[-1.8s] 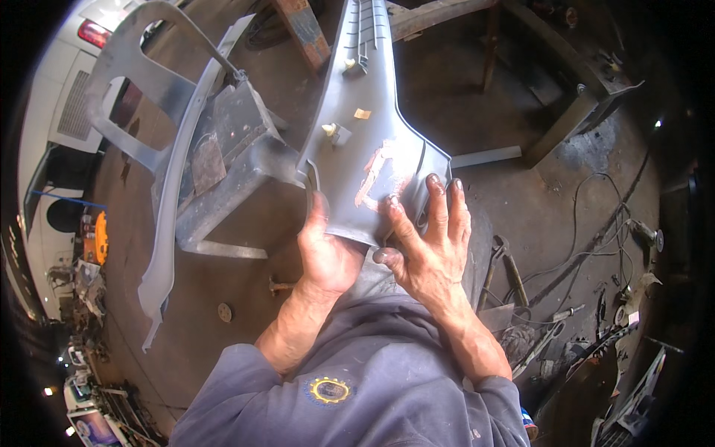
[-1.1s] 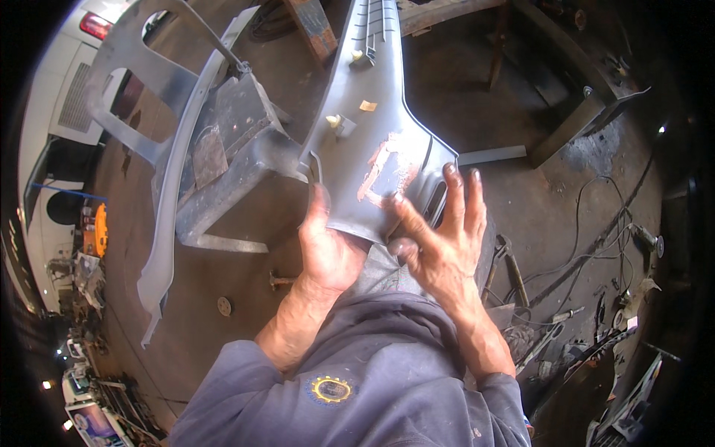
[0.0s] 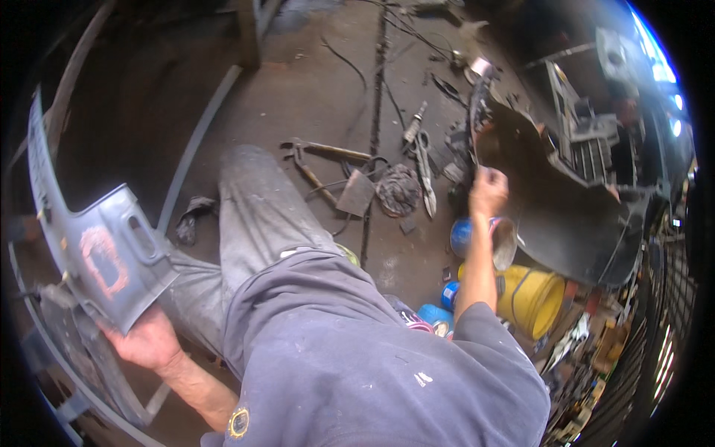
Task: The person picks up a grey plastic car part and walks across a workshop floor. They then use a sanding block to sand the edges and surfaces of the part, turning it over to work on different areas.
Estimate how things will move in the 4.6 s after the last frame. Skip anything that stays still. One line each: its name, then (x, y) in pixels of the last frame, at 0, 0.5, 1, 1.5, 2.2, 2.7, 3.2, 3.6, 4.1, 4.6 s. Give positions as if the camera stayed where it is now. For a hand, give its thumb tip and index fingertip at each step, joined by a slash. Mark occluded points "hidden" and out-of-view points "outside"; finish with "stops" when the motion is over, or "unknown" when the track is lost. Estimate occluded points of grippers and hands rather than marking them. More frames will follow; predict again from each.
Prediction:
left hand: (95, 314)/(94, 279) (93, 316)/(96, 277) (107, 298)/(107, 260) (108, 298)/(113, 253) (100, 310)/(100, 259) (104, 309)/(105, 260) (104, 307)/(106, 258) (106, 305)/(109, 261) stops
right hand: (484, 168)/(488, 170) (500, 224)/(498, 229) (330, 217)/(334, 214) (146, 283)/(113, 233) (123, 255)/(107, 207) (125, 275)/(112, 219) (124, 284)/(113, 226) (153, 300)/(120, 266) (150, 312)/(124, 270) (166, 305)/(130, 282)

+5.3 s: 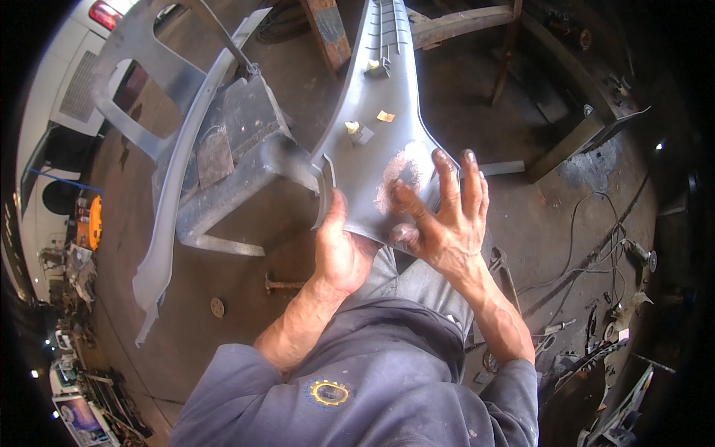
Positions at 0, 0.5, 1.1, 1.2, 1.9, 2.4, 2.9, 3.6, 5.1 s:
long grey plastic car trim with pink filler patch: (383, 110) (384, 109) (377, 111) (381, 109) (380, 111) (377, 108) (384, 111) (379, 110) (367, 108)
left hand: (330, 186)/(374, 172) (331, 188)/(374, 173) (333, 188)/(368, 169) (332, 188)/(370, 168) (330, 189)/(369, 170) (340, 189)/(377, 171) (342, 191)/(377, 174) (335, 190)/(373, 178) (354, 275)/(332, 247)
right hand: (391, 229)/(400, 187) (398, 208)/(412, 164) (422, 223)/(446, 178) (397, 210)/(426, 156) (402, 255)/(427, 211) (414, 272)/(450, 219) (389, 244)/(425, 199) (399, 264)/(416, 217) (538, 156)/(531, 160)

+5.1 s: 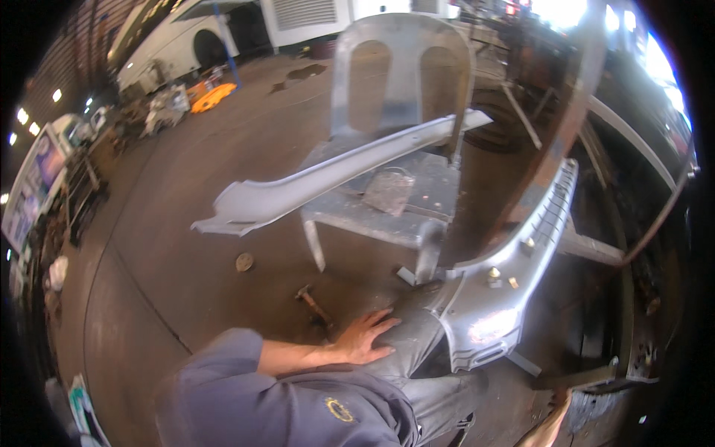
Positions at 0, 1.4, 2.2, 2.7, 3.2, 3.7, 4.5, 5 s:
long grey plastic car trim with pink filler patch: (517, 266) (517, 266) (542, 265) (509, 308) (120, 313) (85, 215) (159, 197) (92, 202)
left hand: (400, 352)/(408, 322) (417, 266)/(417, 266) (525, 265)/(504, 273) (417, 325)/(398, 309) (121, 299)/(126, 284) (73, 216)/(74, 205) (91, 325)/(98, 332) (70, 306)/(74, 311)
right hand: (571, 385)/(564, 384) outside outside outside (175, 275)/(217, 298) (109, 193)/(123, 203) (160, 185)/(169, 183) (94, 192)/(98, 194)

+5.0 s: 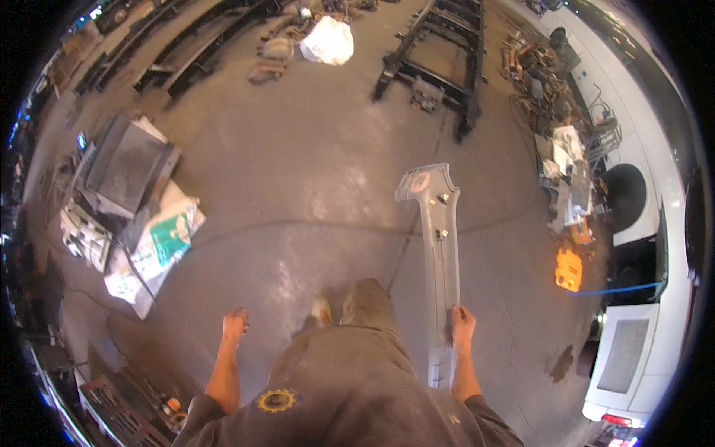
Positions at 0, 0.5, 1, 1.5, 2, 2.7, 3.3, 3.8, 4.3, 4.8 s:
long grey plastic car trim with pink filler patch: (441, 263) (404, 194) (403, 103) (401, 50) (413, 14) outside outside outside outside outside
left hand: (246, 312)/(246, 309) (353, 34)/(362, 41) outside outside outside outside outside outside outside outside
right hand: (454, 304)/(451, 308) (417, 190)/(420, 197) (414, 88)/(421, 101) (408, 43)/(408, 50) (419, 7)/(418, 13) outside outside outside outside outside

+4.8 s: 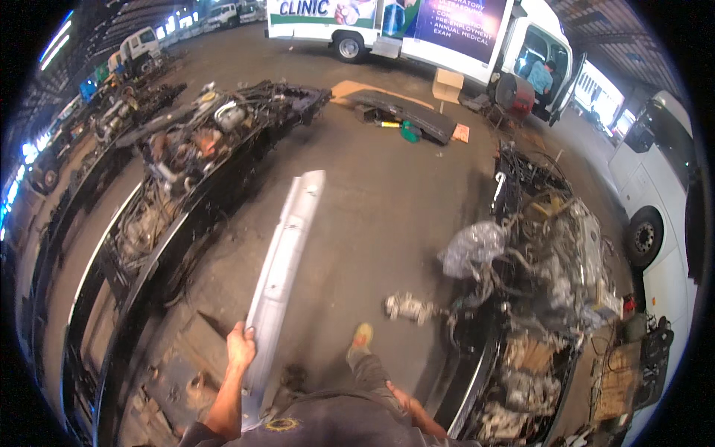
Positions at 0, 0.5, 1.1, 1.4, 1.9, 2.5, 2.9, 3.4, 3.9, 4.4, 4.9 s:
long grey plastic car trim with pink filler patch: (274, 296) (259, 103) (312, 50) (302, 56) (297, 86) (300, 92) (305, 93) (305, 89) (310, 89) hidden hidden
left hand: (251, 329)/(247, 328) (250, 149)/(248, 154) (301, 61)/(297, 65) (288, 58)/(284, 62) (290, 91)/(287, 96) (296, 98)/(293, 103) (303, 97)/(302, 101) (299, 96)/(293, 101) (394, 152)/(398, 151) (387, 155)/(391, 160) (414, 197)/(415, 196)
right hand: (391, 383)/(396, 388) (419, 257)/(415, 267) (390, 161)/(394, 174) (383, 127)/(383, 136) (393, 119)/(397, 125) (406, 105)/(411, 109) (400, 89)/(405, 92) (386, 90)/(391, 94) (357, 96)/(360, 101) (332, 118)/(328, 123) (327, 189)/(324, 196)

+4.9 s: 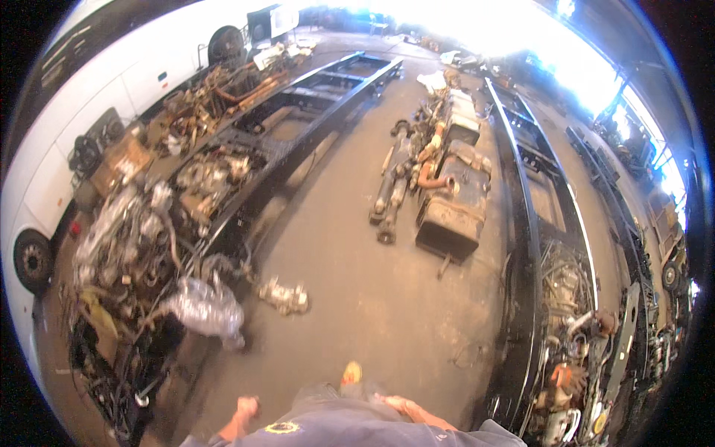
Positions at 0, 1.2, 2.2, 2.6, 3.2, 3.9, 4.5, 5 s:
left hand: (257, 407)/(254, 410) (323, 153)/(323, 156) (372, 88)/(370, 89) (375, 82)/(372, 83) (391, 55)/(390, 57) (396, 45)/(394, 47) (391, 51)/(390, 52) (385, 35)/(383, 36)
right hand: (379, 400)/(381, 403) (409, 140)/(406, 150) (412, 88)/(413, 94) (426, 64)/(426, 65) (427, 50)/(422, 49) (413, 51)/(417, 55) (412, 46)/(411, 47) (409, 41)/(410, 42)

